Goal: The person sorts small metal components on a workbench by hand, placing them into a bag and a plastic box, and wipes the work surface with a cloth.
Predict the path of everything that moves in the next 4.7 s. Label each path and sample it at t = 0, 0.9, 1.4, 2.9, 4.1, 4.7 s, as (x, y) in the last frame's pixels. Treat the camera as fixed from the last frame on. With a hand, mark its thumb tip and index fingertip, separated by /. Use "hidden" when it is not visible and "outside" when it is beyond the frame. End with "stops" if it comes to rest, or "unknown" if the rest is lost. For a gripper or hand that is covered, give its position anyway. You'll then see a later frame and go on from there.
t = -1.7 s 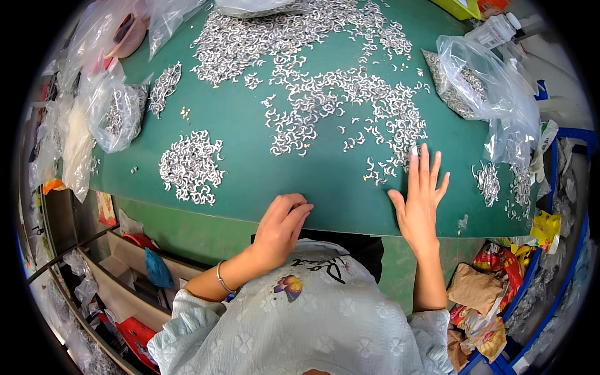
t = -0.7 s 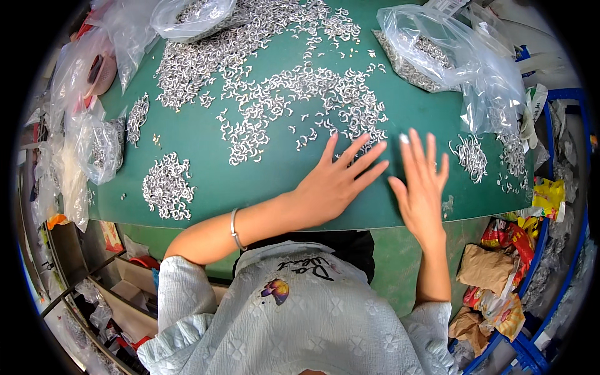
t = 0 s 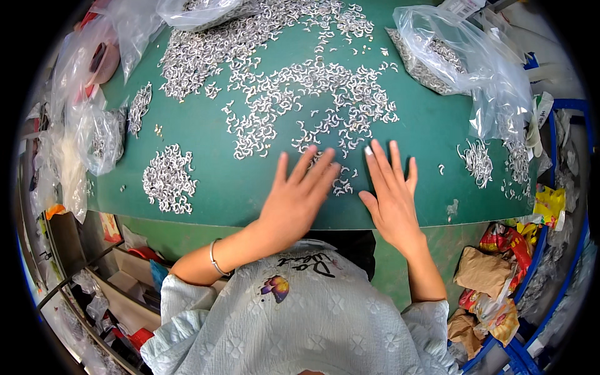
small curved silver metal pieces: (332, 157) (306, 154) (308, 148) (299, 155) (297, 152) (300, 148)
left hand: (319, 202)/(340, 171) (306, 190)/(331, 158) (307, 185)/(336, 158) (316, 206)/(323, 183) (310, 203)/(321, 181) (320, 189)/(335, 153)
right hand: (358, 194)/(366, 153) (356, 211)/(371, 160) (356, 204)/(363, 162) (333, 206)/(340, 163) (398, 199)/(405, 171) (414, 185)/(431, 152)

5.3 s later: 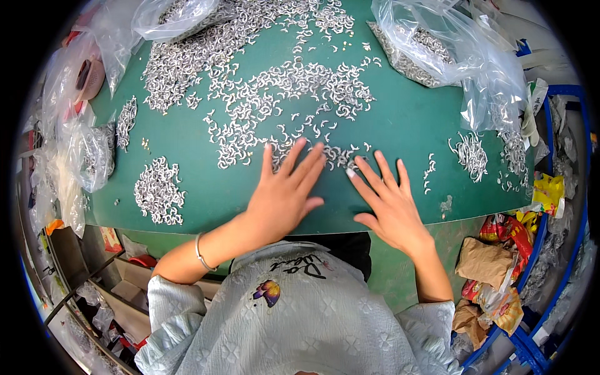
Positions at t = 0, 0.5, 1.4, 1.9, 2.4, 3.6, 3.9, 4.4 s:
small curved silver metal pieces: (309, 155) (304, 158) (302, 159) (301, 161) (298, 162) stops
left hand: (317, 202)/(325, 162) (342, 217)/(351, 175) (326, 205)/(345, 179) (326, 217)/(343, 192) (326, 215)/(341, 191) (330, 223)/(341, 188) (318, 221)/(332, 190) (306, 205)/(311, 170)
right hand: (356, 216)/(354, 173) (364, 195)/(376, 155) (370, 186)/(373, 149) (364, 182)/(365, 145) (377, 197)/(386, 158) (377, 176)/(388, 135) (346, 194)/(338, 155) (364, 186)/(372, 146)

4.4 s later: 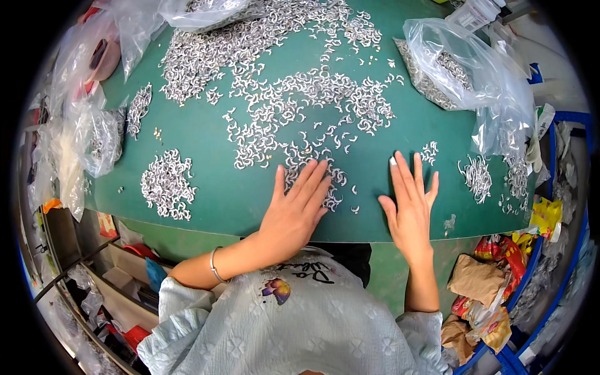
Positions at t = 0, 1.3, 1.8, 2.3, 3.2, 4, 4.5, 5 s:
left hand: (318, 212)/(327, 179) (322, 205)/(335, 174) (325, 191)/(330, 156) (327, 197)/(330, 162) (323, 194)/(328, 162) (332, 247)/(350, 233) (336, 238)/(353, 242) (325, 248)/(335, 252)
right hand: (376, 199)/(388, 160) (346, 200)/(349, 151) (350, 198)/(359, 149) (372, 217)/(390, 170) (391, 208)/(405, 179) (351, 235)/(351, 196) (347, 249)/(354, 206) (340, 259)/(339, 220)

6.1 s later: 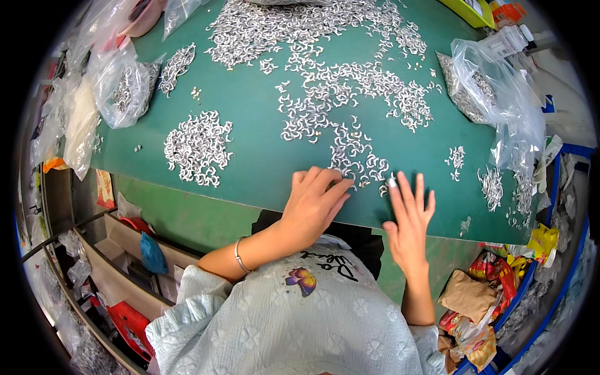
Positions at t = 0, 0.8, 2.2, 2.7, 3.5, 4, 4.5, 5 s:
small curved silver metal pieces: (356, 157) (354, 158) (340, 142) stops
left hand: (343, 199)/(351, 184) (360, 216)/(365, 209) (336, 196)/(354, 166) (335, 202)/(355, 173) (332, 205)/(349, 175) (328, 205)/(344, 176) (308, 194)/(324, 166) (298, 159)/(311, 130)
right hand: (377, 223)/(388, 188) (371, 231)/(383, 190) (378, 213)/(377, 168) (377, 231)/(392, 179) (362, 200)/(378, 156) (375, 198)/(381, 157) (362, 219)/(370, 173) (334, 237)/(340, 185)

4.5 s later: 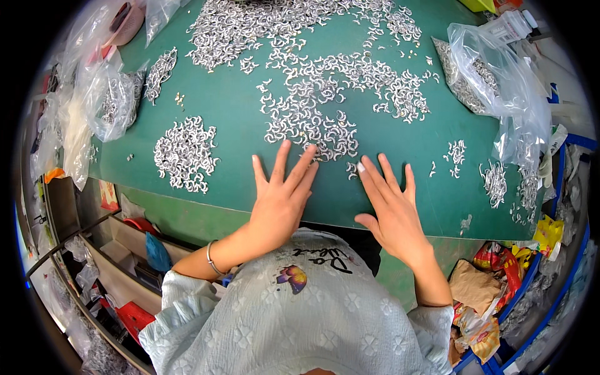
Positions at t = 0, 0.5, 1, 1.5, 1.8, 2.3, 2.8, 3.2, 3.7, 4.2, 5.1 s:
small curved silver metal pieces: (328, 139) (327, 138) (322, 143) (323, 144) (321, 147) stops
left hand: (299, 194)/(313, 166) (286, 159)/(296, 129) (320, 215)/(332, 198) (309, 215)/(325, 200) (309, 206)/(317, 186) (308, 199)/(317, 180) (317, 202)/(323, 180) (311, 204)/(329, 187) (307, 203)/(322, 188) (307, 204)/(322, 191) (329, 206)/(348, 189)
right hand: (355, 219)/(362, 171) (326, 238)/(330, 185) (356, 218)/(357, 175) (358, 216)/(363, 176) (347, 228)/(356, 180) (353, 212)/(365, 169) (359, 227)/(366, 180) (338, 242)/(344, 192) (344, 253)/(351, 205) (348, 242)/(349, 205) (392, 206)/(416, 162)

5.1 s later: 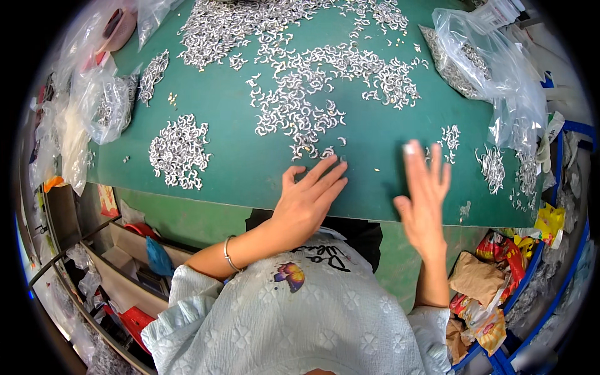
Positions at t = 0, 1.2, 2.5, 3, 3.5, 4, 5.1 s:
left hand: (324, 198)/(342, 180) (330, 182)/(333, 165) (331, 189)/(340, 181) (327, 182)/(332, 172) (350, 192)/(364, 174) (314, 204)/(328, 189) (278, 192)/(314, 197)
right hand: (388, 195)/(410, 149) (348, 213)/(348, 172) (347, 193)/(351, 188) (352, 190)/(357, 176) (388, 190)/(396, 163) (401, 178)/(426, 147) (220, 199)/(218, 145)

